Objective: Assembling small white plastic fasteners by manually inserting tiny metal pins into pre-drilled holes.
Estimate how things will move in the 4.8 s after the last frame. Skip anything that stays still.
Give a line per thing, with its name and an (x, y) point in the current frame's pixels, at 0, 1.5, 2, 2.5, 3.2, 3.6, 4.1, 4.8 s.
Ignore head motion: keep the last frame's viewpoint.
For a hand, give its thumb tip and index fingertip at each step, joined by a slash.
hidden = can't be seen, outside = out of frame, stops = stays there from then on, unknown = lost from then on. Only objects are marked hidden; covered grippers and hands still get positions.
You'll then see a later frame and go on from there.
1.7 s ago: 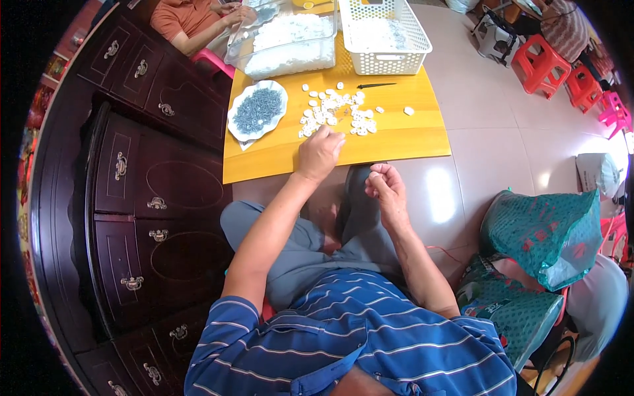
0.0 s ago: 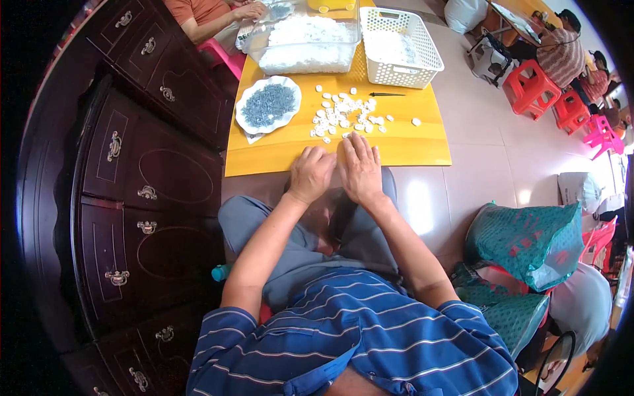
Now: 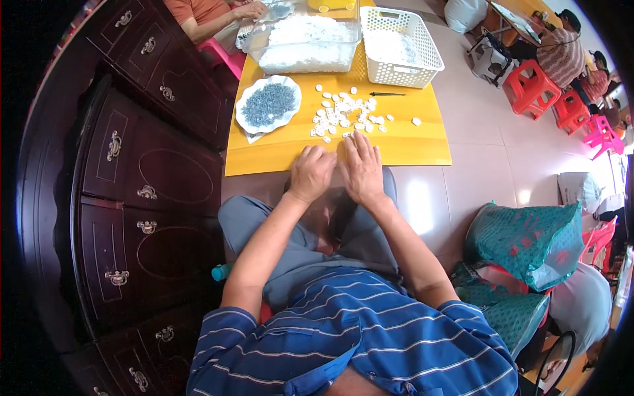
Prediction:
left hand: (334, 161)/(334, 159) (361, 192)/(363, 184) (357, 195)/(361, 192) (350, 187)/(351, 187) (350, 181)/(351, 181) stops
right hand: (344, 163)/(348, 139) (365, 186)/(361, 188) (362, 192)/(358, 200) (365, 184)/(360, 188) (359, 185)/(355, 188) (360, 183)/(358, 182) (358, 185)/(357, 183) (357, 188)/(356, 185)

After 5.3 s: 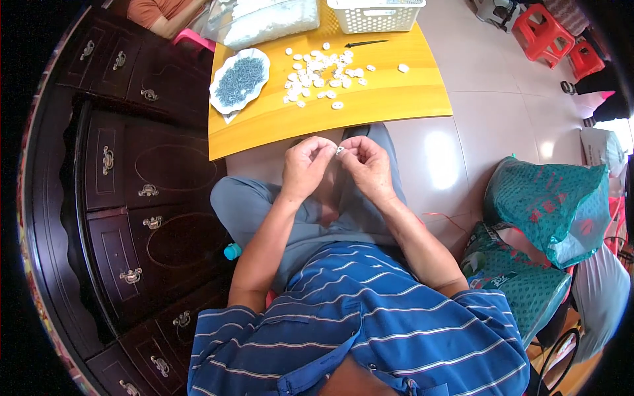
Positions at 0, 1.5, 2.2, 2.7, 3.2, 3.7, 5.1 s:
small white plastic fastener half: (341, 150) (345, 144) (351, 138) (348, 141) (343, 145) stops
small white plastic fastener half: (338, 105) (338, 105) (332, 96) (325, 131) (333, 140) (335, 143) (342, 146)
left hand: (331, 147)/(334, 149) (326, 130)/(328, 125) (338, 107)/(332, 106) (327, 131)/(327, 125) (334, 145)/(336, 131) (335, 148)/(339, 134) (345, 152)/(344, 135)
right hand: (341, 152)/(341, 150) (347, 144)/(346, 142) (353, 140)/(353, 136) (351, 141)/(351, 138) (345, 146)/(345, 143) (345, 147)/(344, 145) (351, 141)/(344, 142)

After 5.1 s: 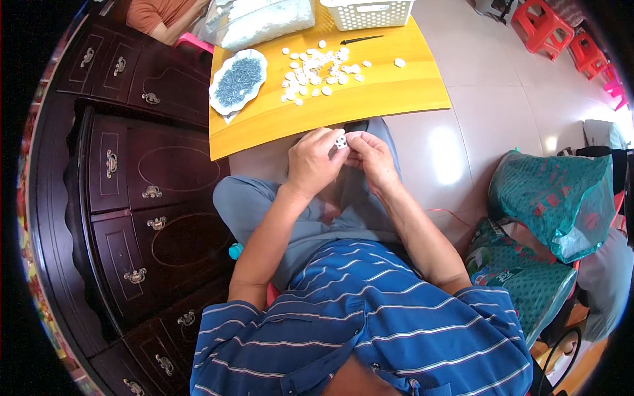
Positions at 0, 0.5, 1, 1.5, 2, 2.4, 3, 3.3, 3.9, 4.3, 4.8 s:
small white plastic fastener half: (343, 144) (339, 145) (340, 141) (340, 142) (342, 140) (341, 142) (344, 140) (345, 136) (379, 92) (407, 74) (407, 74)
small white plastic fastener half: (340, 142) (337, 144) (338, 140) (338, 141) (340, 140) (339, 142) (342, 139) (343, 136) (379, 92) (407, 74) (407, 74)
left hand: (343, 148)/(342, 131) (341, 151)/(342, 134) (341, 148)/(340, 131) (342, 147)/(341, 133) (345, 150)/(342, 130) (341, 146)/(341, 133) (342, 142)/(344, 131) (346, 141)/(348, 129) (376, 99)/(376, 85) (324, 96)/(320, 80) (327, 95)/(324, 83)
right hand: (349, 137)/(343, 138) (347, 138)/(341, 145) (347, 136)/(341, 143) (346, 137)/(340, 141) (348, 135)/(342, 140) (346, 137)/(341, 142) (349, 136)/(344, 141) (353, 134)/(346, 139) (333, 151)/(330, 151) (333, 151)/(331, 151) (337, 148)/(334, 151)

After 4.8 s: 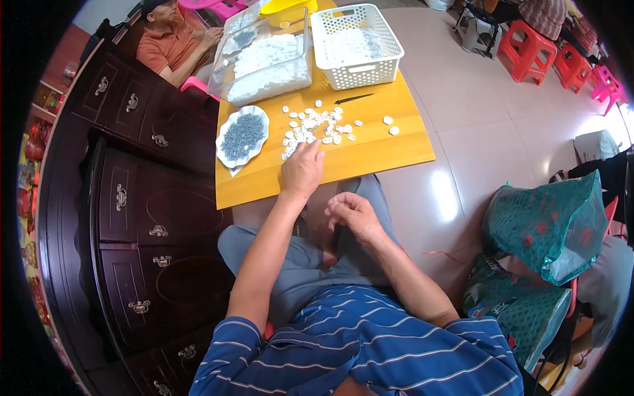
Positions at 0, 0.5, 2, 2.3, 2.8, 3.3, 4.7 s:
left hand: (322, 153)/(320, 142) (331, 180)/(328, 169) (331, 188)/(332, 189) (336, 190)/(338, 190) (337, 190)/(339, 190) (337, 190)/(339, 190) (333, 184)/(337, 181)
right hand: (332, 203)/(330, 205) (344, 194)/(342, 195) (354, 186)/(351, 189) (352, 188)/(348, 191) (350, 189)/(347, 191) stops

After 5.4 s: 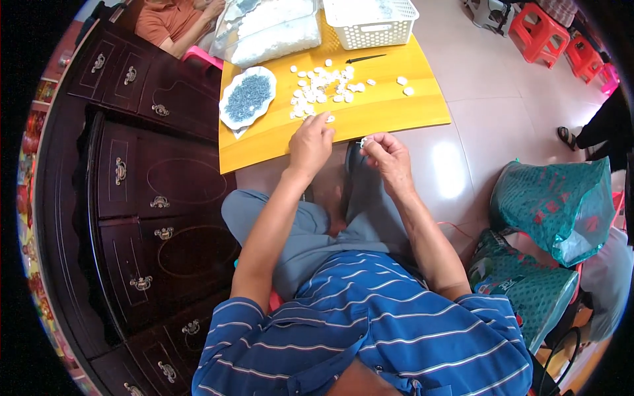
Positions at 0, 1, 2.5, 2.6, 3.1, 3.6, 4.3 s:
small white plastic fastener half: (364, 142) (364, 141) (350, 150) (350, 151) (352, 150) (359, 142) (361, 142)
small white plastic fastener half: (330, 119) hidden hidden hidden hidden (329, 159) (350, 164)
left hand: (331, 128)/(327, 111) (335, 142)/(334, 139) (344, 150)/(346, 151) (344, 151)/(346, 151) (343, 153)/(345, 147) (330, 155)/(333, 142) (348, 163)/(356, 154)
right hand: (366, 141)/(365, 141) (367, 142)/(364, 137) (353, 153)/(351, 150) (353, 154)/(351, 151) (353, 152)/(352, 147) (361, 144)/(361, 139) (365, 142)/(365, 138)

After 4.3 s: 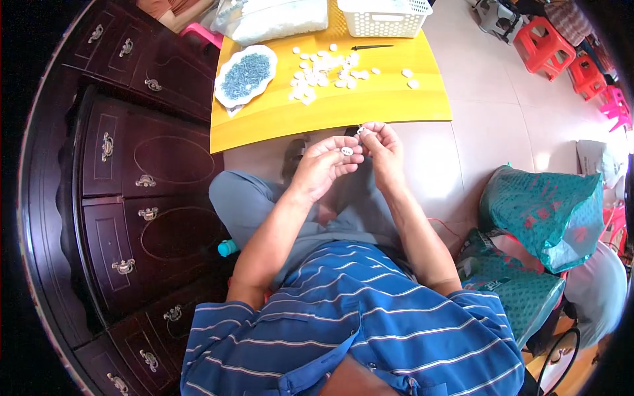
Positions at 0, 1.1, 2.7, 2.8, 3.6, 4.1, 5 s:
small white plastic fastener half: (361, 130) (356, 135) (343, 144) stops
small white plastic fastener half: (347, 151) hidden (336, 138) (336, 138) (338, 137) (339, 138) (341, 141)
left hand: (345, 150)/(354, 142) (367, 180)/(368, 172) (334, 143)/(341, 131) (334, 143)/(342, 131) (335, 143)/(343, 130) (337, 142)/(346, 130) (342, 147)/(349, 131)
right hand: (365, 130)/(364, 126) (357, 136)/(357, 133) (347, 146)/(347, 144) (347, 146)/(347, 144) (349, 146)/(347, 143) (349, 146)/(347, 144) (347, 141)/(343, 144)

